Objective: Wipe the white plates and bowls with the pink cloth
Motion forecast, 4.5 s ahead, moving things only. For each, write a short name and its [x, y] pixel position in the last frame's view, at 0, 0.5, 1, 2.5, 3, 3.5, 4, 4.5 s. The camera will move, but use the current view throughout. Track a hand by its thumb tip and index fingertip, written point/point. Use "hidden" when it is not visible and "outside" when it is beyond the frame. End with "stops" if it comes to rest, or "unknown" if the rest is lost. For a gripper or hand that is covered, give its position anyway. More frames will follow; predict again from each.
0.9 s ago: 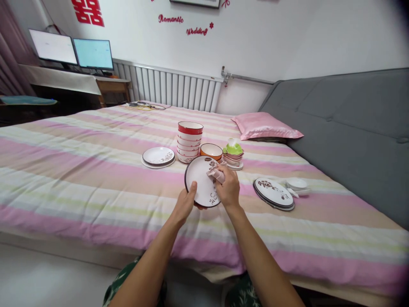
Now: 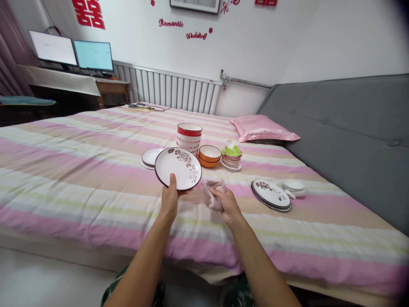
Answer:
white floral plate with dark rim: [178, 169] [191, 172] [206, 181] [207, 189] [204, 193] [207, 187] [205, 189] [206, 191]
pink cloth: [213, 194] [218, 187] [223, 192] [224, 196] [221, 200] [227, 194] [226, 191] [224, 185]
left hand: [175, 173]/[182, 175] [192, 180]/[192, 180] [207, 194]/[207, 194] [197, 193]/[194, 191] [194, 196]/[193, 192] [193, 187]/[191, 183] stops
right hand: [209, 188]/[211, 185] [221, 179]/[214, 175] [220, 181]/[227, 174] [220, 187]/[226, 180] [215, 193]/[216, 188] [220, 188]/[226, 178] [220, 187]/[221, 179] [222, 187]/[219, 179]

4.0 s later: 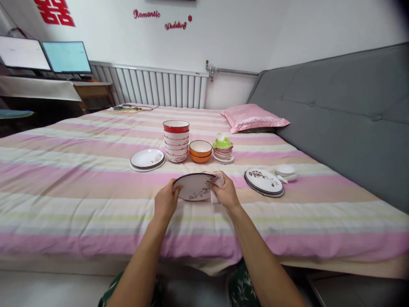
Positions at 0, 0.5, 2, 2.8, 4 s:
white floral plate with dark rim: [195, 187] [196, 189] [183, 187] [165, 193] [189, 187]
pink cloth: [216, 186] [212, 180] [203, 188] [188, 192] [183, 188]
left hand: [180, 186]/[179, 183] [182, 187]/[182, 184] [191, 184]/[183, 185] [165, 185]/[162, 183] [188, 202]/[191, 189]
right hand: [209, 183]/[210, 175] [210, 183]/[207, 175] [199, 186]/[199, 178] [187, 190]/[187, 189] [185, 204]/[177, 187]

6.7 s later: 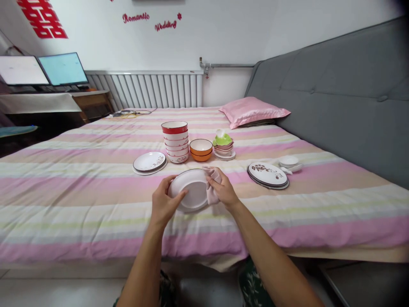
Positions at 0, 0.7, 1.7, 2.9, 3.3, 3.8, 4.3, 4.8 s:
white floral plate with dark rim: [191, 190] [191, 184] [197, 185] [197, 185] [202, 190] [196, 191] [184, 199] [197, 181]
pink cloth: [213, 187] [219, 181] [184, 188] [182, 189] [213, 172] [214, 191] [206, 189] [222, 174]
left hand: [188, 190]/[178, 176] [189, 185]/[180, 178] [194, 195]/[193, 187] [194, 186]/[191, 182] [204, 197]/[201, 188] [197, 194]/[191, 183] [185, 192]/[179, 184] [193, 181]/[186, 181]
right hand: [206, 177]/[206, 170] [220, 169]/[219, 166] [195, 203]/[178, 190] [192, 205]/[175, 195] [212, 173]/[207, 164] [212, 174]/[211, 175] [201, 180]/[199, 179] [219, 167]/[218, 163]

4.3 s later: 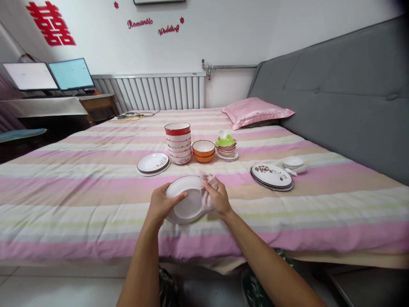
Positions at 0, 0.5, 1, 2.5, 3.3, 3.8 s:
white floral plate with dark rim: [187, 200] [199, 182] [202, 183] [200, 190] [202, 189] [203, 188]
pink cloth: [208, 190] [225, 175] [221, 173] [207, 176] [209, 174] [219, 188]
left hand: [188, 193]/[182, 184] [195, 182]/[189, 182] [199, 186]/[190, 177] [205, 199]/[202, 194] stops
right hand: [204, 181]/[201, 180] [222, 168]/[220, 164] [217, 168]/[216, 162] [209, 184]/[205, 168] [211, 181]/[204, 167] [218, 176]/[217, 175]

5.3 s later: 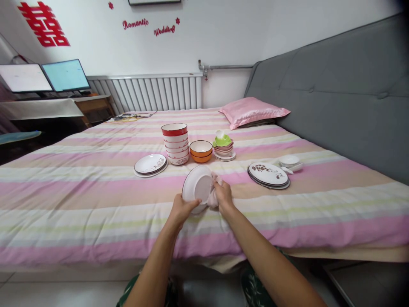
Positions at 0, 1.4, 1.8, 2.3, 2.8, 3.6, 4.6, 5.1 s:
white floral plate with dark rim: [199, 188] [200, 188] [190, 192] [184, 197] [184, 184] [197, 189] [202, 184] [199, 189]
pink cloth: [214, 192] [214, 190] [210, 189] [201, 189] [209, 185] [217, 184] [189, 184] [215, 192]
left hand: [203, 198]/[198, 193] [205, 201]/[200, 195] [188, 188]/[179, 177] [182, 191]/[176, 182] [175, 183]/[167, 180] [197, 195]/[191, 187] [195, 199]/[194, 194] [200, 196]/[194, 186]
right hand: [214, 180]/[212, 181] [216, 175]/[214, 180] [207, 175]/[208, 173] [198, 182]/[197, 174] [208, 173]/[207, 170] [215, 172]/[215, 170] [200, 197]/[183, 182] [214, 178]/[214, 177]

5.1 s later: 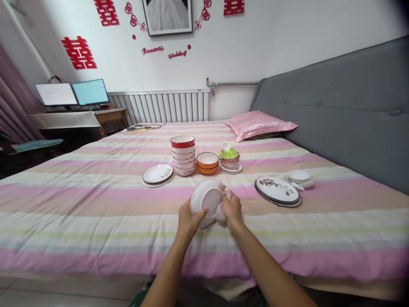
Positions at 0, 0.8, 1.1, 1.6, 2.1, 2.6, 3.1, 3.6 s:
white floral plate with dark rim: [207, 202] [207, 198] [204, 206] [208, 203] [208, 203] [208, 201] [206, 204] [193, 209]
pink cloth: [223, 206] [193, 202] [205, 193] [223, 196] [221, 190] [197, 199] [222, 206] [214, 202]
left hand: [208, 209]/[202, 199] [201, 211]/[201, 205] [208, 211]/[205, 205] [209, 209]/[203, 197] [209, 210]/[204, 198] [204, 212]/[203, 205] [207, 210]/[200, 199] [190, 205]/[179, 190]
right hand: [222, 191]/[222, 189] [205, 217]/[186, 203] [211, 202]/[201, 186] [222, 189]/[221, 185] [220, 190]/[220, 178] [206, 207]/[190, 192] [224, 190]/[222, 194] [209, 193]/[209, 186]

